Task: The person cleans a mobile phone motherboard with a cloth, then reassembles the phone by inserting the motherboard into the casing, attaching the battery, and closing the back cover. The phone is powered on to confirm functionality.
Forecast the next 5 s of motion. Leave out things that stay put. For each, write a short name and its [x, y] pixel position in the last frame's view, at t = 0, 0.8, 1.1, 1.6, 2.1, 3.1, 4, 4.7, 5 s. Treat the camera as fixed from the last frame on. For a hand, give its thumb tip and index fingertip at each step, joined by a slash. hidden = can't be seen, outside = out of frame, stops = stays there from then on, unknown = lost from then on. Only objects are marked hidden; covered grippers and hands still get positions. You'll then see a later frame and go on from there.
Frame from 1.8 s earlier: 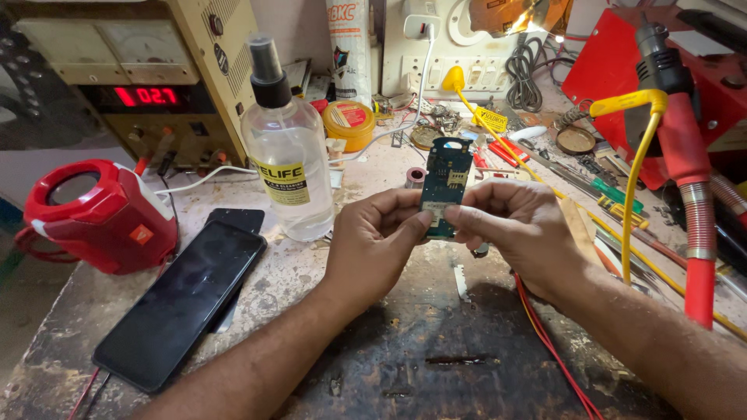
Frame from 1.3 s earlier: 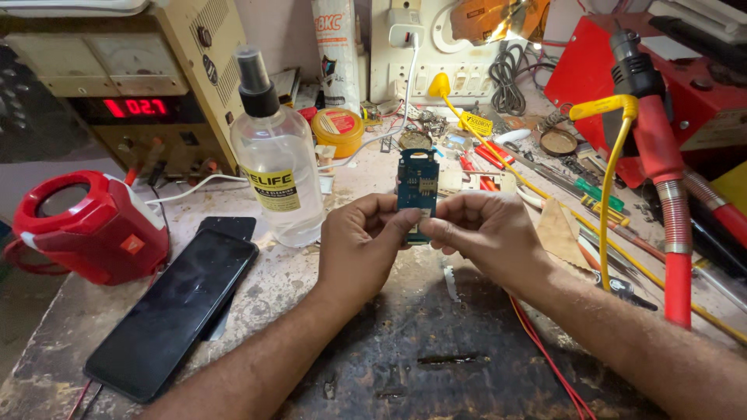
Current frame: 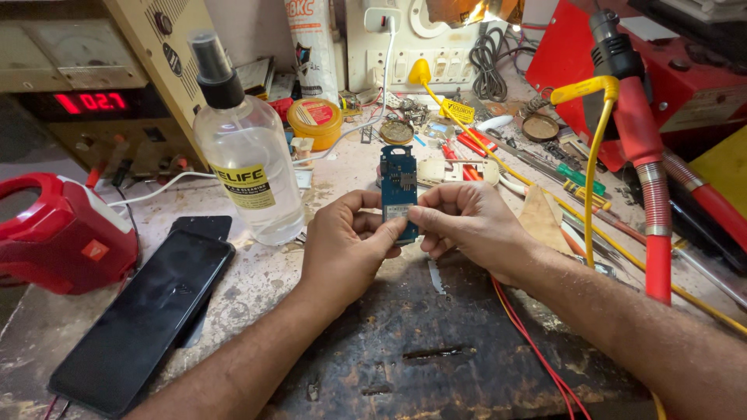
blue phone motherboard: [399, 192] [398, 189] [397, 189] [398, 192] [386, 184] [453, 172] [476, 144] [485, 144] [495, 132]
beige phone front casing with keypad: hidden hidden hidden hidden hidden [432, 198] [429, 175] [425, 180] [422, 240]
left hand: [402, 220]/[396, 207] [399, 215]/[397, 199] [398, 219]/[395, 199] [401, 223]/[396, 205] [391, 211]/[387, 199] [393, 223]/[376, 190] [394, 194]/[386, 157] [409, 194]/[392, 133] [388, 163]/[462, 159]
right hand: [415, 211]/[412, 218] [413, 208]/[410, 213] [414, 210]/[408, 212] [411, 217]/[411, 220] [418, 213]/[420, 203] [465, 205]/[466, 176] [473, 179]/[471, 141] [493, 164]/[468, 141] [501, 149]/[480, 136]

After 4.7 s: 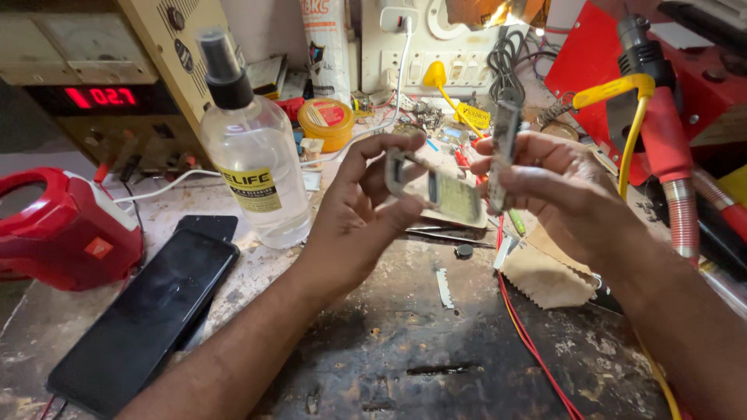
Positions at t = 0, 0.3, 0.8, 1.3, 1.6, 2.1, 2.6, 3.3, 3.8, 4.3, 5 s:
blue phone motherboard: [502, 154] [513, 140] [486, 160] [440, 218] [441, 276] [453, 290] stops
beige phone front casing with keypad: [437, 190] [431, 254] [423, 236] [377, 199] [369, 195] [375, 205] [392, 225] [397, 224] [400, 224] [418, 239] [416, 248]
beige cleaning cloth: [551, 268] [551, 268] [551, 268] [551, 268] [551, 268] [551, 268] [503, 225] [472, 230] [479, 240] [488, 241] [437, 235]
left hand: [419, 204]/[404, 139] [399, 172]/[477, 169] [389, 181]/[444, 189] [348, 157]/[375, 171] [335, 153]/[354, 163] [344, 163]/[375, 166] [391, 178]/[402, 184] [431, 218]/[420, 181] [433, 219]/[425, 179] [451, 230]/[447, 193] [379, 182]/[446, 174]
right hand: [508, 174]/[483, 148] [518, 159]/[496, 144] [491, 178]/[473, 173] [450, 250]/[452, 228] [452, 309]/[455, 264] [534, 252]/[515, 224] [501, 210]/[500, 210] [488, 235]/[461, 211] [499, 211]/[468, 213] [490, 233]/[476, 233] [455, 253]/[441, 237]

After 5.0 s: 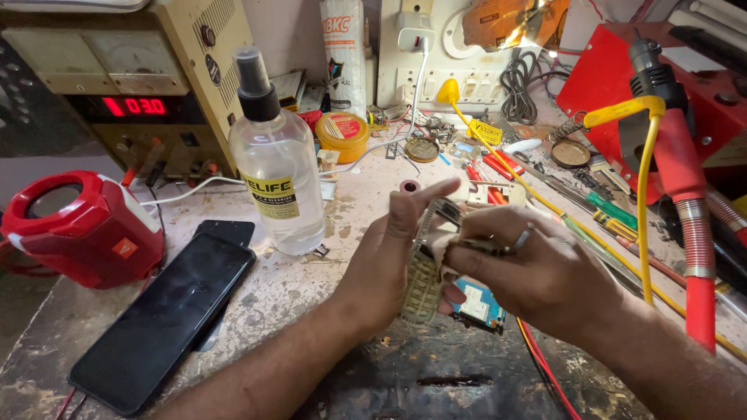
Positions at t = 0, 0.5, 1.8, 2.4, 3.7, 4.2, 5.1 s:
blue phone motherboard: [472, 302] [472, 302] [472, 302] [472, 302] [472, 302] [472, 302] [443, 291]
beige phone front casing with keypad: [428, 260] [429, 261] [436, 257] [434, 255] [425, 240] [428, 247] [388, 211]
beige cleaning cloth: [451, 247] [458, 247] [460, 230] [446, 245] [445, 220] [450, 234] [528, 205]
left hand: [396, 194]/[459, 188] [410, 205]/[473, 191] [418, 204]/[468, 174] [426, 210]/[465, 169] [407, 190]/[448, 156] [405, 195]/[452, 167] [373, 165]/[390, 141]
right hand: [466, 266]/[453, 250] [467, 272]/[468, 255] [477, 244]/[469, 238] [471, 262]/[459, 244] [477, 240]/[448, 206] [460, 261]/[437, 238] [451, 319]/[459, 274]

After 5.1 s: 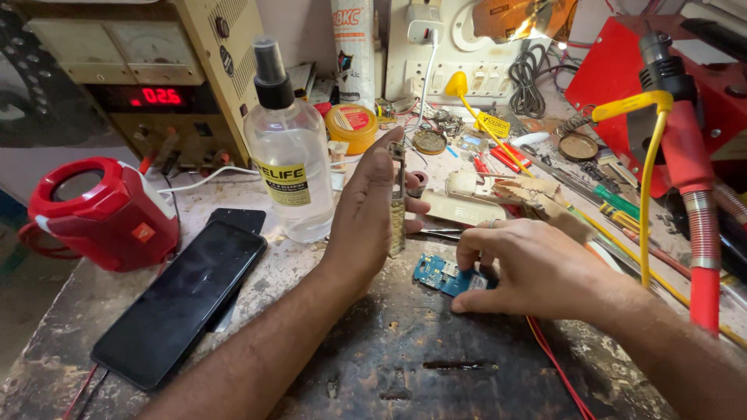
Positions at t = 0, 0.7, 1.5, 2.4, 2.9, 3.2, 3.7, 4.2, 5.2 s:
blue phone motherboard: [451, 278] [527, 186] [489, 178] [465, 207] [459, 209] [451, 213] [447, 212] [450, 207] [444, 227]
beige phone front casing with keypad: [397, 201] [406, 204] [456, 205] [464, 211] [458, 212] [449, 217] [446, 216] [450, 210] [444, 229]
left hand: [383, 155]/[399, 132] [375, 150]/[403, 135] [444, 203]/[438, 151] [455, 229]/[454, 167] [447, 218]/[450, 165] [440, 212]/[448, 178] [436, 196]/[442, 186] [427, 186]/[434, 172] [424, 185]/[432, 191]
right hand: [457, 307]/[466, 264] [556, 165]/[508, 159] [501, 202]/[492, 162] [464, 241]/[465, 191] [480, 209]/[469, 180] [473, 213]/[461, 202] [463, 230]/[455, 221] [468, 214]/[455, 220] [459, 241]/[455, 243]

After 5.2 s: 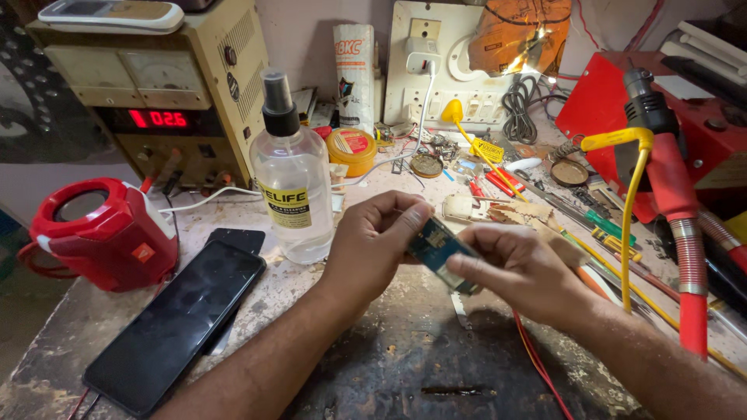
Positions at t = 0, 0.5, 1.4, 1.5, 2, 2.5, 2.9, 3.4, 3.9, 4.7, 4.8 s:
blue phone motherboard: [441, 251] [469, 244] [452, 254] [451, 251] hidden hidden hidden hidden hidden hidden hidden
beige phone front casing with keypad: [441, 252] [470, 247] [452, 256] [451, 254] [437, 237] [437, 218] [458, 242] [457, 247] [455, 251] stops
left hand: [422, 209]/[429, 214] [457, 265]/[455, 243] [466, 264]/[467, 218] [464, 264]/[463, 216] [431, 233]/[397, 183] [410, 207]/[408, 176] [438, 228]/[442, 191] [436, 236]/[446, 199] [433, 233]/[444, 204] [440, 240]/[451, 209] [441, 242]/[452, 211]
right hand: [456, 264]/[452, 266] [475, 234]/[479, 192] [481, 237]/[477, 199] [476, 242]/[470, 201] [476, 256]/[475, 247] [488, 231]/[477, 227] [482, 234]/[465, 216] [489, 234]/[469, 220] [486, 242]/[467, 221] stops

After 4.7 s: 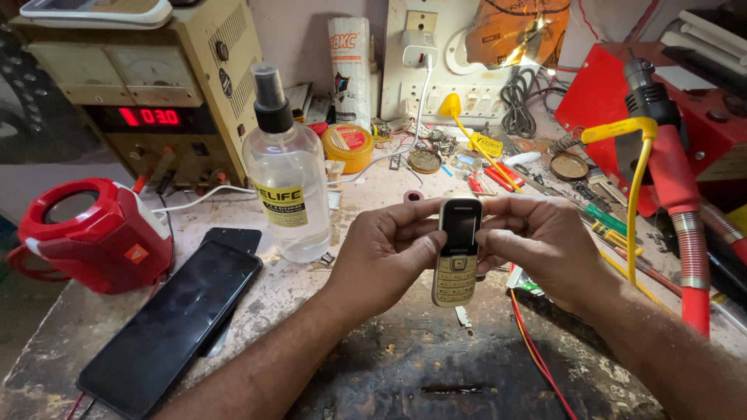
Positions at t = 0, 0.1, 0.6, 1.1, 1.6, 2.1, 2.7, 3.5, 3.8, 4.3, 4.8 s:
beige phone front casing with keypad: [456, 251] [456, 251] [450, 242] [449, 244] [456, 238] [453, 238] [453, 239] [452, 241] [453, 242] [457, 226] [425, 203]
left hand: [438, 236]/[449, 204] [440, 238]/[451, 206] [431, 223]/[443, 195] [429, 224]/[445, 200] [442, 229]/[452, 188] [437, 229]/[450, 194] [436, 227]/[452, 195] [434, 226]/[452, 201] [433, 228]/[450, 203] [468, 272]/[441, 197] [424, 211]/[398, 142]
right hand: [486, 237]/[470, 217] [486, 237]/[468, 217] [485, 236]/[471, 208] [482, 236]/[469, 210] [485, 225]/[470, 202] [485, 228]/[470, 205] [485, 229]/[470, 205] [486, 233]/[476, 207] [484, 234]/[473, 209] [483, 219]/[478, 193] [475, 250]/[468, 227]

